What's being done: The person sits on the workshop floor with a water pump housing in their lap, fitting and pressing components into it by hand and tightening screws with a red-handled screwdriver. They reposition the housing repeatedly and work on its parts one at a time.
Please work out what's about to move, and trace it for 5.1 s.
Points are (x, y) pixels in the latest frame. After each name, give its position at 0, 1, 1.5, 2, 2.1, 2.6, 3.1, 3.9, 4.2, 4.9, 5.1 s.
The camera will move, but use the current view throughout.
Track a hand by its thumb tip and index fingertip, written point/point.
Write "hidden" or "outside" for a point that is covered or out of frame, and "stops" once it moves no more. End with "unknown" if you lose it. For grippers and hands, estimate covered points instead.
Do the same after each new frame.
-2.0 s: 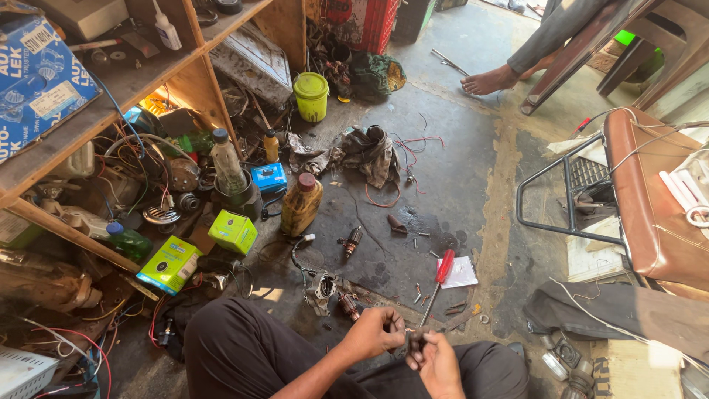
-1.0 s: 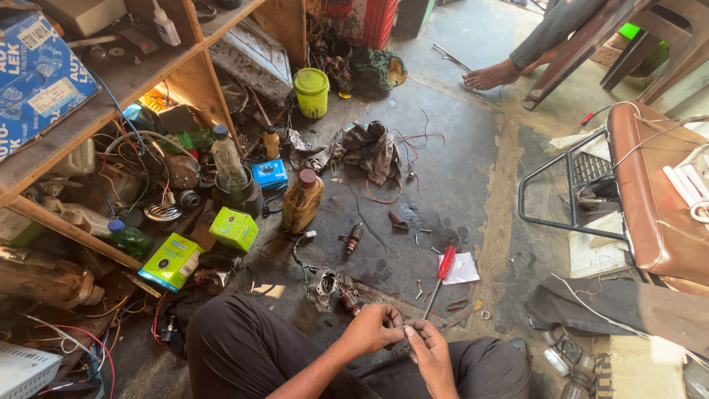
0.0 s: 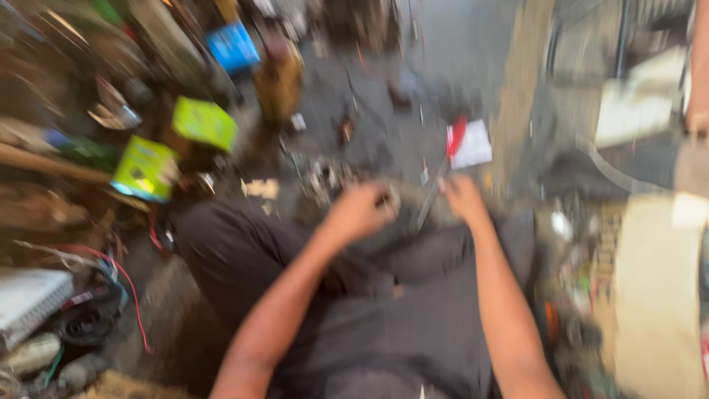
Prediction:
silver metal pump housing with attached cable: (322, 177) (322, 177) (322, 177) (322, 177) (322, 177) (322, 177) (324, 182) (327, 189) (363, 230) (372, 236) (375, 240)
left hand: (390, 212)/(386, 200) (369, 388)/(361, 384) unknown
right hand: (434, 177)/(443, 173) (439, 182)/(443, 182) (434, 189)/(440, 190) (429, 202)/(424, 191) (427, 198)/(423, 190) (404, 185)/(404, 180) (416, 187)/(420, 178) (458, 182)/(466, 184) (458, 181)/(456, 172) unknown

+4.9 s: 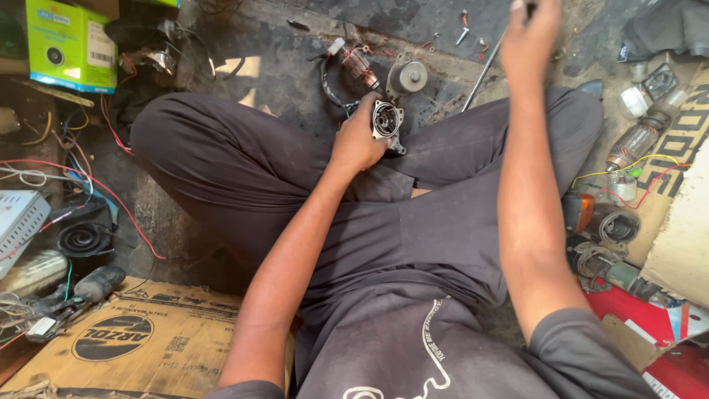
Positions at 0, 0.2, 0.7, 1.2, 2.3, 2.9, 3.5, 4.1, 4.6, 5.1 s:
silver metal pump housing with attached cable: (385, 119) (389, 124) (422, 164) (422, 159) (411, 163) (411, 161) stops
left hand: (392, 137)/(376, 96) (399, 146)/(381, 103) (417, 186)/(436, 148) (423, 185)/(434, 143) (409, 186)/(405, 140) (407, 186)/(406, 157) (420, 187)/(420, 163) (412, 180)/(413, 166) (403, 175)/(405, 163) (404, 174)/(403, 160)

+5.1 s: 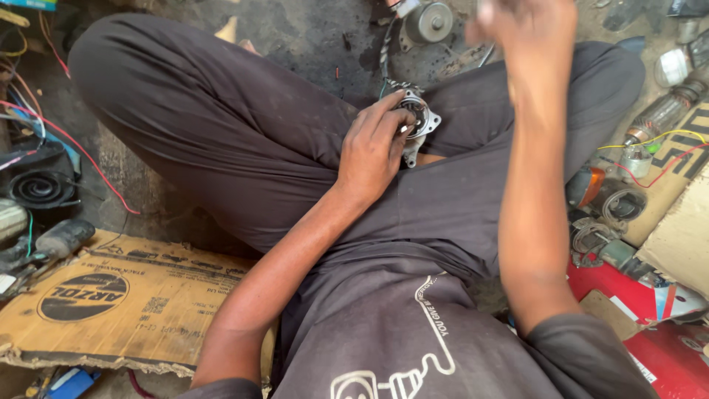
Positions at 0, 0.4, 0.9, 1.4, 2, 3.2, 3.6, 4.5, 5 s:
silver metal pump housing with attached cable: (413, 116) (420, 118) (423, 118) (425, 119) (427, 123) (426, 120) (425, 121) (420, 117) (411, 115)
left hand: (406, 133)/(407, 117) (412, 136)/(411, 120) (409, 137)/(413, 120) (409, 138)/(413, 124) (415, 138)/(419, 124) (412, 141)/(413, 124) (409, 141)/(416, 123) (410, 129)/(406, 117) (399, 119)/(392, 111)
right hand: (478, 3)/(483, 6) (440, 133)/(441, 123) (446, 128)/(453, 120) (447, 135)/(447, 123) (439, 132)/(439, 123) (433, 140)/(436, 123) (435, 140)/(439, 129) (449, 119)/(455, 115) outside

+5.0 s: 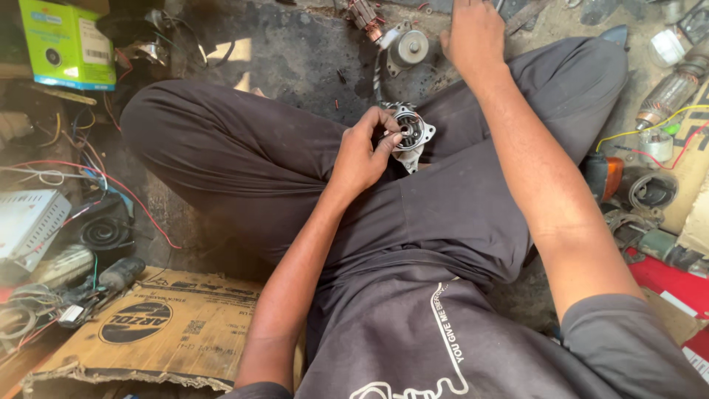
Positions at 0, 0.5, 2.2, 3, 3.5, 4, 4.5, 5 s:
silver metal pump housing with attached cable: (408, 131) (412, 127) (410, 127) (416, 130) (419, 134) stops
left hand: (398, 136)/(390, 129) (405, 131)/(398, 120) (411, 142)/(406, 137) (414, 142)/(411, 133) (414, 144)/(410, 131) (416, 141)/(411, 125) stops
right hand: (443, 24)/outside (465, 101)/(459, 87) (441, 36)/(460, 46) (422, 144)/(433, 143) (459, 137)/(453, 123) (459, 140)/(452, 126) (456, 134)/(460, 126) (446, 141)/(444, 133)

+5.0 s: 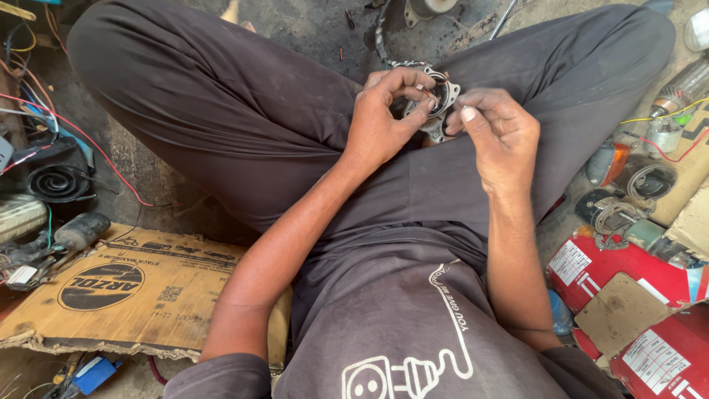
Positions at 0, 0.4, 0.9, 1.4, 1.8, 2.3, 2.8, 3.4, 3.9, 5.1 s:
left hand: (431, 105)/(428, 85) (432, 107)/(429, 83) (432, 107)/(432, 83) (430, 104)/(432, 89) (429, 110)/(430, 95) (429, 110)/(430, 99) (430, 113)/(434, 103) (438, 122)/(429, 83) (406, 115)/(423, 72) (424, 122)/(434, 79)
right hand: (463, 110)/(461, 100) (442, 119)/(443, 109) (442, 111)/(445, 103) (442, 108)/(446, 101) (442, 112)/(448, 100) (456, 112)/(452, 106) (444, 109)/(454, 98) (459, 103)/(465, 94) (447, 116)/(450, 104) (464, 112)/(457, 104)

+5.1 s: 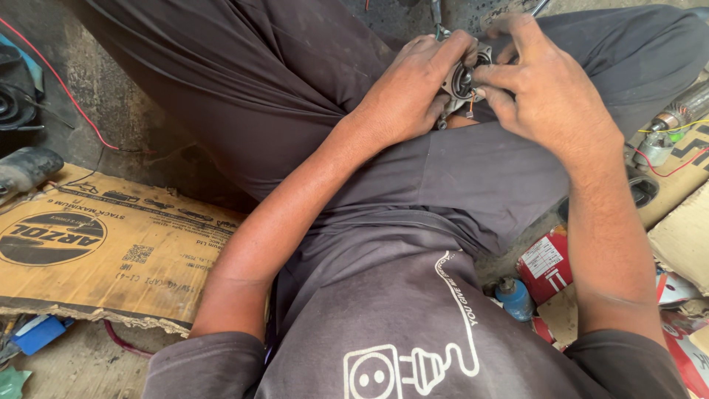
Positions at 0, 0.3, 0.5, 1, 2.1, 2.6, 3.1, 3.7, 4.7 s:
silver metal pump housing with attached cable: (465, 78) (465, 77) (469, 69) (468, 66) (451, 64) (451, 64) (456, 61) (455, 59) (445, 52)
red-handled screwdriver: (539, 7) (539, 7) (539, 7) (539, 7) hidden hidden hidden (661, 111) (558, 58)
left hand: (444, 97)/(468, 49) (447, 95)/(471, 58) (449, 111)/(468, 64) (464, 101)/(466, 66) (452, 94)/(451, 77) (452, 91)/(454, 70) (454, 86)/(457, 67) (452, 84)/(456, 62) (447, 76)/(451, 54)
right hand: (489, 92)/(484, 82) (482, 90)/(487, 84) (479, 90)/(487, 85) (479, 92)/(484, 82) (458, 79)/(482, 52) unknown

